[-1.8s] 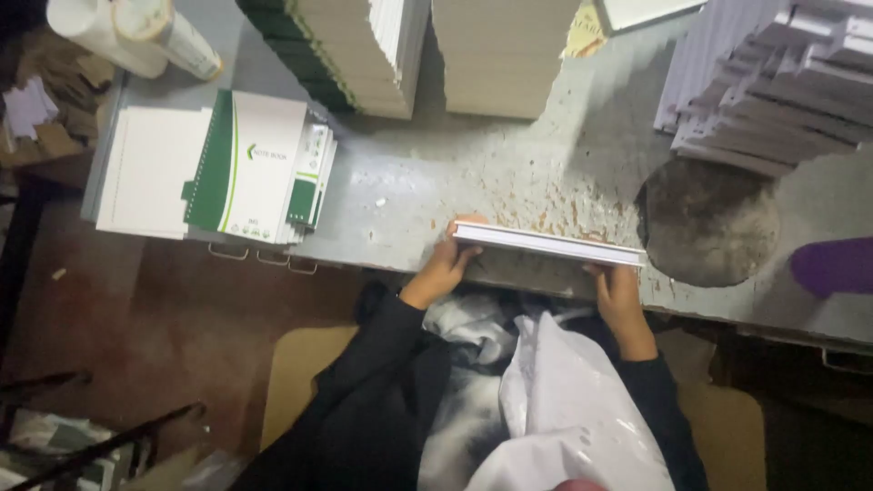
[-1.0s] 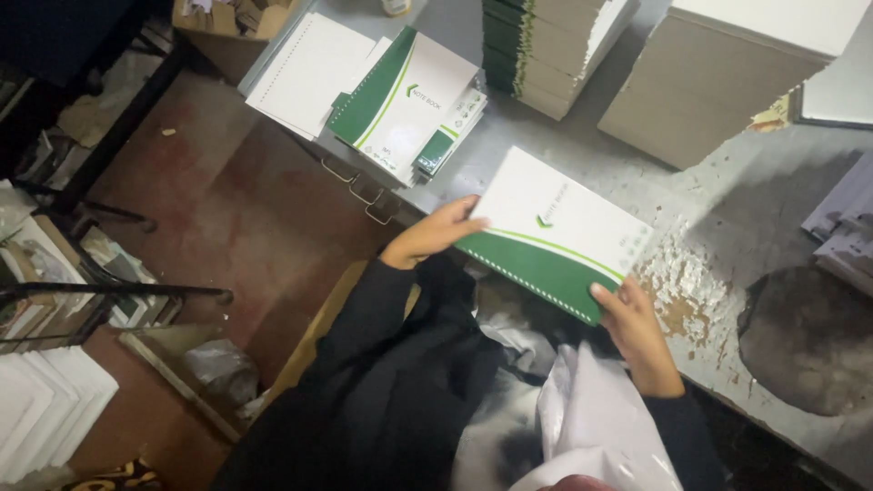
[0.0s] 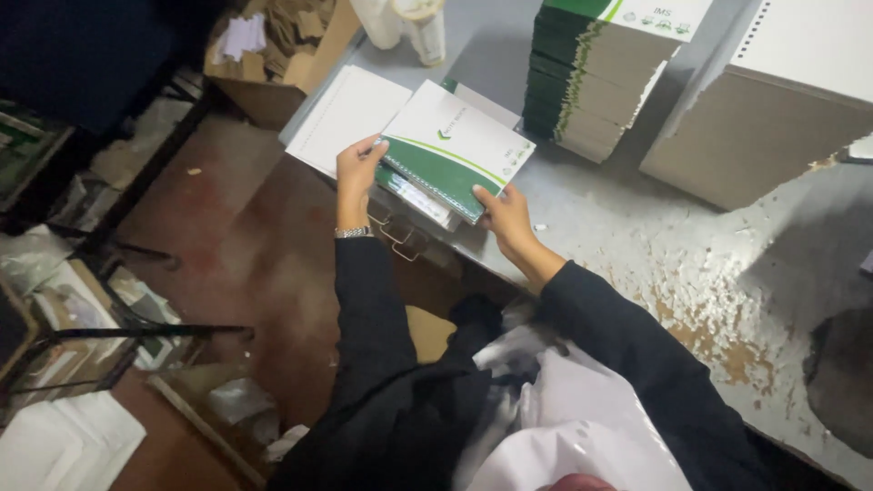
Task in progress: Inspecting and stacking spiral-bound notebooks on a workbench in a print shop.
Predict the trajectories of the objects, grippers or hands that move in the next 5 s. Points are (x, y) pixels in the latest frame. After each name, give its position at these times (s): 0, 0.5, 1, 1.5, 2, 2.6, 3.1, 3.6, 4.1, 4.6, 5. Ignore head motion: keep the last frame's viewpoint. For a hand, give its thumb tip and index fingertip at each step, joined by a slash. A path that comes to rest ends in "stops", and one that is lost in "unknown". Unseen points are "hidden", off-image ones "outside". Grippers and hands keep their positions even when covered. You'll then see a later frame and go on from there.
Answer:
green and white front cover: hidden hidden hidden hidden outside (627, 233) (634, 204) (632, 265) (635, 299) (644, 289) (644, 289)
white punched back cover: hidden hidden hidden hidden (866, 60) (866, 60) outside outside (816, 354) outside outside
left hand: (386, 141)/(378, 135) (383, 141)/(373, 135) (382, 142)/(373, 136) (380, 143)/(370, 137) (385, 135)/(370, 120) (575, 292)/(576, 256) (540, 225)/(530, 205) (581, 303)/(574, 290) (608, 344)/(589, 337) (605, 341)/(614, 359) (612, 352)/(611, 375)
right hand: (473, 182)/(485, 178) (468, 180)/(480, 181) (470, 183)/(484, 185) (510, 192)/(518, 187) (665, 92)/(683, 36) (613, 317)/(608, 311) (862, 114)/(854, 115) (867, 399)/(842, 396) (733, 401)/(747, 400) outside outside

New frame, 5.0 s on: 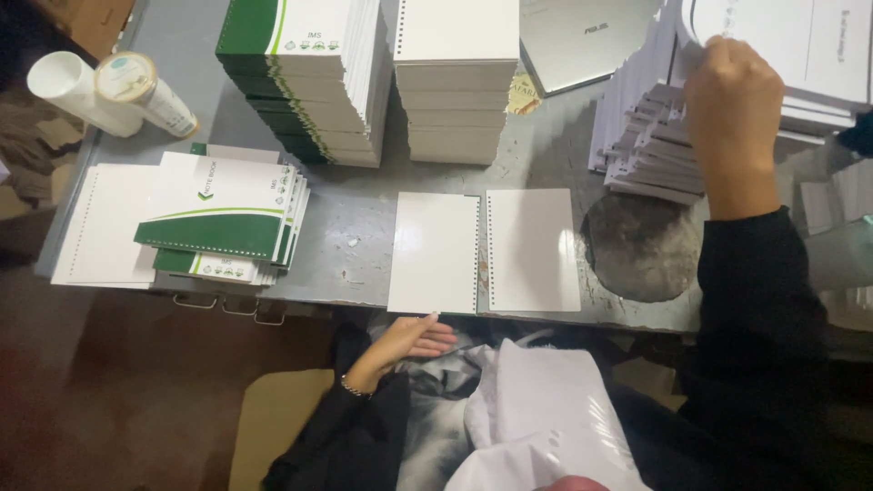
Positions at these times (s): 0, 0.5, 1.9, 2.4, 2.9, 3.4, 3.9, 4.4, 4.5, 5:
green and white front cover: (434, 252) (434, 252) (434, 252) (434, 252) (434, 252) (433, 247) (403, 242) stops
white punched back cover: (532, 250) (532, 250) (532, 250) (532, 250) (532, 250) (532, 250) (518, 266) (516, 260) (508, 258) (483, 242)
block of printed pages: (771, 34) hidden (539, 275) (559, 266) (557, 270) (579, 258) (619, 258) (621, 255) (610, 253) (579, 248)
left hand: (436, 313)/(453, 332) (427, 266)/(463, 286) (488, 263)/(483, 246) (509, 244)/(507, 222) (509, 242)/(509, 230) (466, 268)/(452, 215) (520, 257)/(518, 180) (496, 220)/(487, 219) (482, 228)/(473, 226) (458, 239)/(455, 238)

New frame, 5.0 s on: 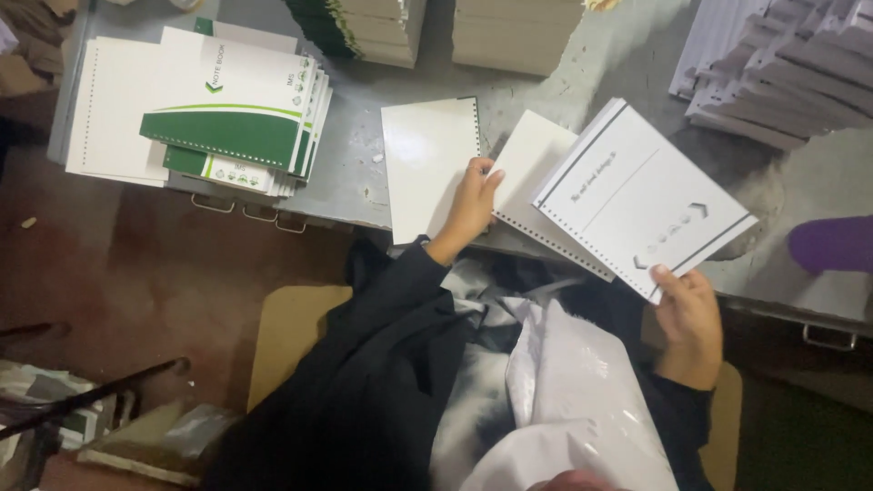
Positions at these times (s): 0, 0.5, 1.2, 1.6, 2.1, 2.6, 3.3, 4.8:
green and white front cover: (432, 169) (432, 169) (432, 169) (432, 169) (432, 169) (432, 169) (436, 174) (595, 199)
white punched back cover: (543, 191) (591, 197) hidden hidden hidden hidden hidden hidden
block of printed pages: (644, 199) (610, 193) (597, 192) (599, 193) (598, 193) (596, 195) (593, 201) hidden
left hand: (499, 171)/(495, 168) (520, 162)/(528, 157) (526, 186)/(523, 168) (529, 185)/(522, 166) (529, 187)/(523, 168) (528, 189)/(522, 170) (384, 151)/(398, 138) (539, 186)/(526, 167)
right hand: (651, 263)/(656, 247) (632, 242)/(633, 230) (625, 236)/(653, 223) (632, 243)/(659, 227) (635, 243)/(659, 228) (635, 242)/(661, 228) (445, 254)/(438, 209) (629, 239)/(665, 232)

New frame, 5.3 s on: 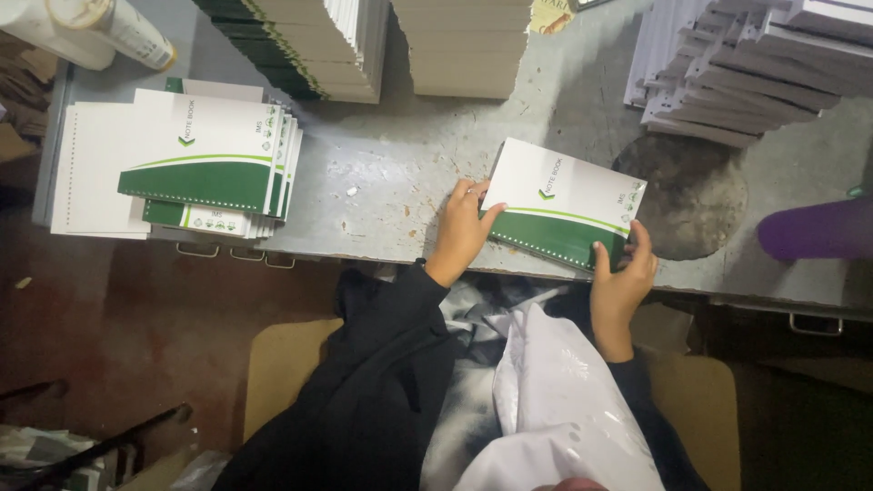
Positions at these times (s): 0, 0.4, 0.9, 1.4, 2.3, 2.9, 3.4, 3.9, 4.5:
green and white front cover: (562, 207) (562, 209) (558, 253) (553, 246) (530, 216) stops
left hand: (504, 205)/(487, 188) (505, 207)/(487, 188) (498, 239)/(484, 217) (492, 241)/(478, 199) (465, 216)/(464, 189) (452, 215)/(430, 196) (447, 211)/(438, 202) (444, 210)/(439, 201) (455, 211)/(440, 177)
right hand: (599, 247)/(636, 226) (617, 255)/(645, 237) (608, 297)/(622, 293) (591, 281)/(597, 272) (564, 227)/(591, 183) (564, 223)/(563, 198) stops

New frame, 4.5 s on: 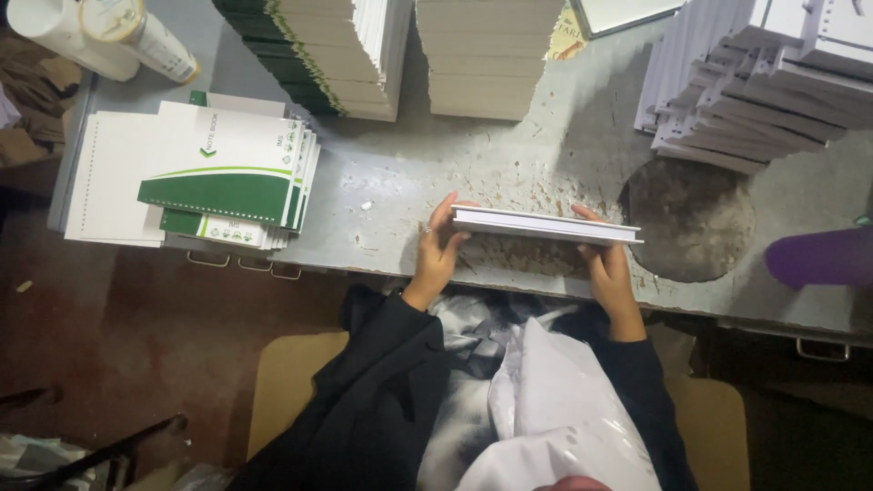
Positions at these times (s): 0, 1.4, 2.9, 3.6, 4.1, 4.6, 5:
green and white front cover: (546, 232) (552, 232) (430, 294) (241, 170) (234, 155) (218, 162) (223, 168)
left hand: (472, 229)/(458, 195) (475, 228)/(473, 214) (350, 275)/(363, 246) (117, 235)/(180, 221) (171, 215)/(196, 225) (161, 219)/(190, 227) (164, 220)/(190, 227)
right hand: (581, 241)/(582, 217) (588, 246)/(598, 223) (462, 226)/(433, 232) (284, 161)/(289, 147) (260, 146)/(279, 137) (240, 164)/(274, 158) (259, 158)/(287, 162)

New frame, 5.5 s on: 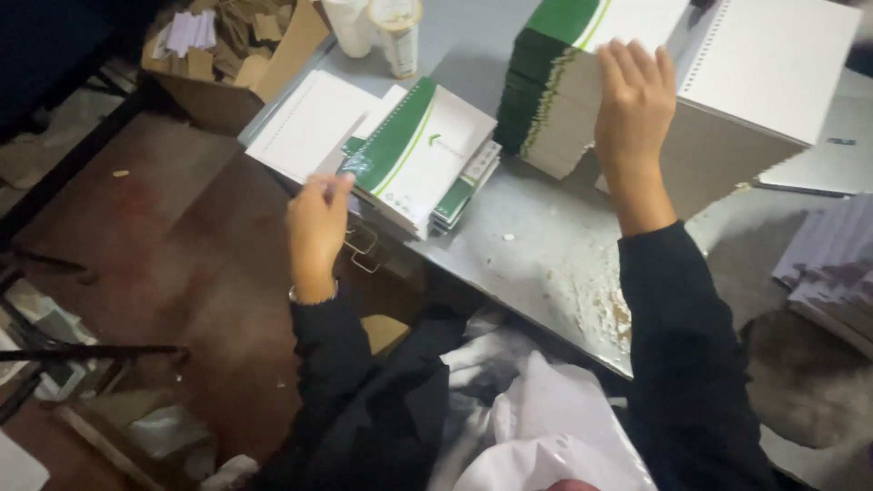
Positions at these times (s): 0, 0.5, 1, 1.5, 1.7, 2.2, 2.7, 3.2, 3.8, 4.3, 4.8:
green and white front cover: (600, 20) (620, 48) (615, 264) (575, 258) (580, 263) (610, 273) (674, 284) stops
white punched back cover: (771, 65) (771, 65) (771, 65) (804, 74) (853, 157) (748, 331) (779, 334) (779, 334) (779, 334) (779, 334) (710, 345)
block of printed pages: hidden hidden hidden hidden hidden outside outside outside outside (661, 372) (576, 230)
left hand: (350, 178)/(344, 189) (497, 215)/(494, 192) (536, 272)/(537, 259) (540, 272)/(536, 252) (548, 285)/(547, 270) (555, 307)/(545, 313) (571, 323)/(575, 341) (575, 327)/(581, 342) (648, 306)/(675, 361) (595, 323)/(603, 317) (523, 243)/(526, 235)
right hand: (616, 64)/(604, 44) (607, 102)/(602, 114) (635, 227)/(641, 168) (773, 124)/(762, 130) (839, 223)/(821, 221) (683, 382)/(678, 379) outside outside outside (762, 454)/(776, 425) (648, 390)/(657, 364)

